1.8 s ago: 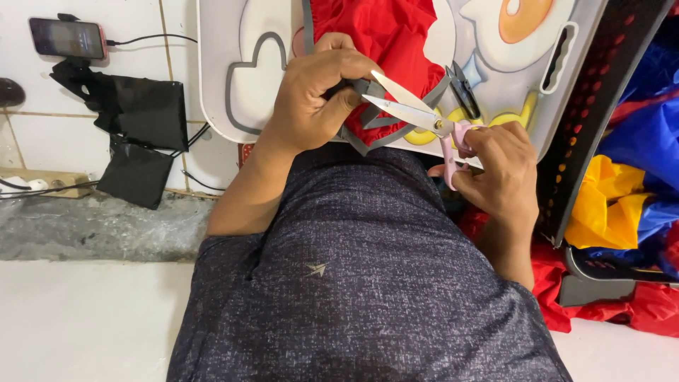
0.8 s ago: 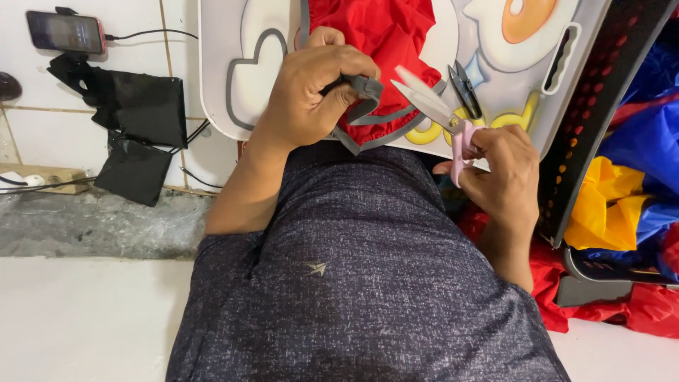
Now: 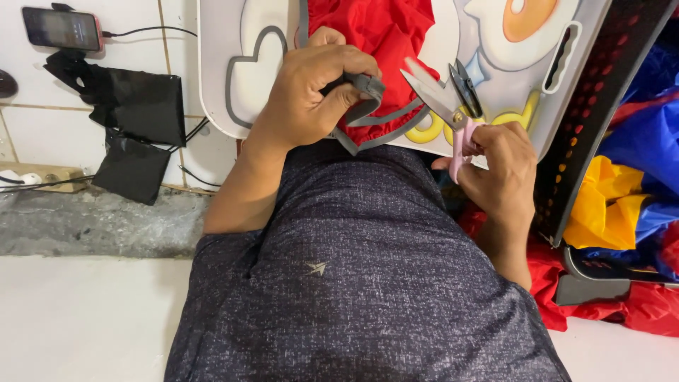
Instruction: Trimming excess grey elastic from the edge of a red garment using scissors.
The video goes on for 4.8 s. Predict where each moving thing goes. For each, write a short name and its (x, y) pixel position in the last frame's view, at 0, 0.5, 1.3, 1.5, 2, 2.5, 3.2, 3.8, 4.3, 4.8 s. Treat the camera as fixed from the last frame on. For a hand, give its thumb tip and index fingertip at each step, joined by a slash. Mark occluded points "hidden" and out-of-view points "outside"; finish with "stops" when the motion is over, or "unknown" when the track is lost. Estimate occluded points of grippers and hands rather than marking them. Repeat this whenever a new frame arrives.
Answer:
pink-handled scissors: (458, 119) (435, 123) (436, 120) (436, 120) (459, 121) (428, 128) (430, 127) (461, 118) (435, 127) (433, 123)
red garment with grey elastic trim: (378, 49) (378, 50) (374, 49) (373, 47) (374, 50) (379, 52) (377, 53) (375, 52) (367, 43) (362, 38)
left hand: (374, 94)/(376, 85) (350, 95)/(377, 84) (358, 89)/(375, 80) (358, 91)/(374, 81) (376, 93)/(376, 81) (380, 102)/(386, 85) (378, 100)/(381, 88) (369, 94)/(370, 88) (370, 79)/(367, 74) (367, 71)/(365, 69)
right hand: (436, 158)/(472, 145) (424, 151)/(461, 138) (435, 143)/(466, 139) (438, 141)/(466, 137) (426, 167)/(470, 142) (412, 164)/(443, 145) (418, 138)/(450, 147) (425, 168)/(471, 144) (427, 146)/(456, 151) (423, 146)/(454, 152)

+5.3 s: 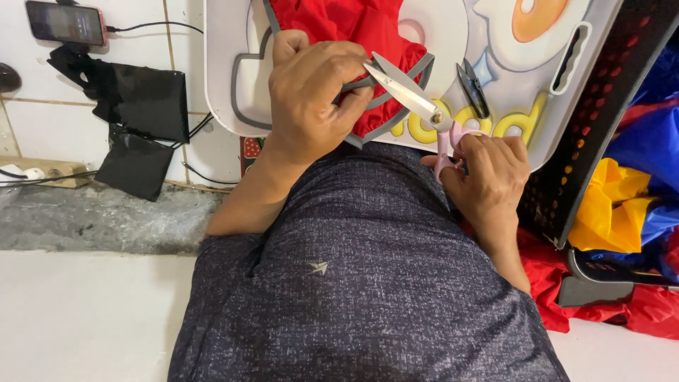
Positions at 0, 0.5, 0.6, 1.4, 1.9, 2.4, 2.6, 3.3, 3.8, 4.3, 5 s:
pink-handled scissors: (438, 119) (437, 118) (437, 118) (434, 122) (432, 121) (434, 117) (434, 118) (469, 111) (431, 124) (440, 121) (535, 65)
red garment with grey elastic trim: (363, 36) (361, 35) (361, 35) (361, 35) (361, 35) (360, 35) (359, 35) (366, 42) (367, 40) (369, 42) (385, 42)
left hand: (370, 71)/(363, 72) (368, 67)/(363, 73) (367, 67)/(362, 73) (373, 66)/(370, 69) (368, 65)/(367, 70) (366, 65)/(364, 70) (366, 65)/(363, 71) (366, 78)/(365, 66) (371, 86)/(374, 70) (375, 95)/(378, 78) (372, 70)/(383, 60)
right hand: (428, 148)/(460, 154) (428, 146)/(459, 153) (429, 145)/(459, 155) (432, 138)/(453, 146) (437, 138)/(451, 152) (428, 145)/(455, 148) (431, 144)/(456, 149) (425, 158)/(473, 137) (415, 152)/(448, 143) (420, 149)/(454, 147) (503, 113)/(532, 116)

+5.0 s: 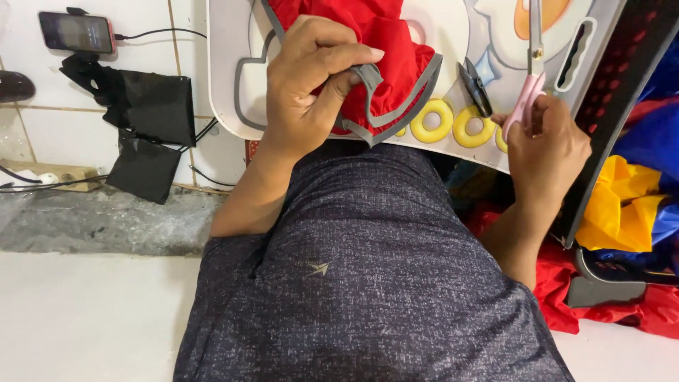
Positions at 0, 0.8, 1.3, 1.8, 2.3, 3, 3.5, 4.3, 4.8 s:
pink-handled scissors: (536, 60) (544, 51) (542, 48) (537, 51) (569, 62) stops
red garment with grey elastic trim: (380, 40) (390, 36) (391, 34) (390, 33) (396, 29) (395, 44) (399, 42) (399, 47) (393, 48)
left hand: (368, 69)/(378, 58) (356, 80)/(349, 85) (356, 76)/(364, 80) (361, 74)/(362, 85) (386, 81)/(392, 70) (398, 75)/(385, 73) (386, 93)/(390, 76) (398, 83)/(384, 93) (399, 88)/(390, 86)
right hand: (505, 109)/(534, 112) (526, 108)/(539, 111) (523, 104)/(538, 92) (517, 107)/(534, 90) (458, 105)/(488, 82) (440, 85)/(433, 84) (426, 98)/(444, 75) (414, 96)/(424, 85) (387, 102)/(422, 83)

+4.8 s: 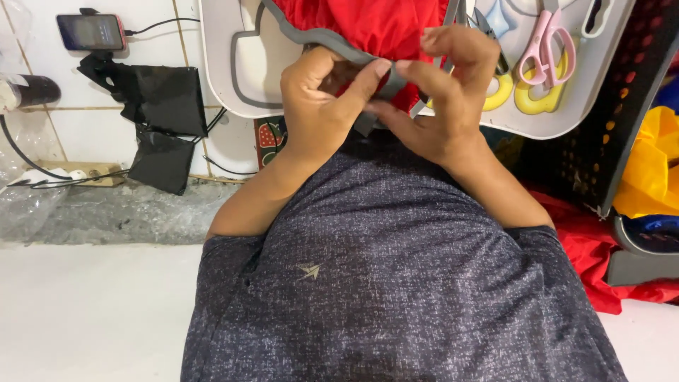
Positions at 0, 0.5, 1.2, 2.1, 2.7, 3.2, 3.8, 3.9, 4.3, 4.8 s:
pink-handled scissors: (550, 19) (550, 19) (550, 19) (550, 19) (550, 19) (553, 6) (572, 6) (574, 17) (442, 94) (420, 104)
red garment with grey elastic trim: (373, 28) (384, 35) (386, 36) (401, 32) (415, 28) (397, 40) (390, 38) (387, 38) (380, 38) (380, 35)
left hand: (383, 71)/(374, 69) (378, 78)/(342, 61) (390, 94)/(377, 60) (403, 89)/(399, 64) (404, 106)/(376, 95) (377, 87)/(351, 69) (372, 82)/(355, 62) (370, 81)/(351, 62) (369, 87)/(344, 70) (369, 90)/(347, 75)
right hand: (377, 86)/(408, 62) (424, 64)/(436, 60) (389, 93)/(403, 73) (413, 81)/(417, 68) (411, 87)/(418, 70) (555, 66)/(576, 62) (553, 67)/(561, 63) (548, 74)/(559, 59) (427, 159)/(461, 115) (430, 142)/(457, 119)

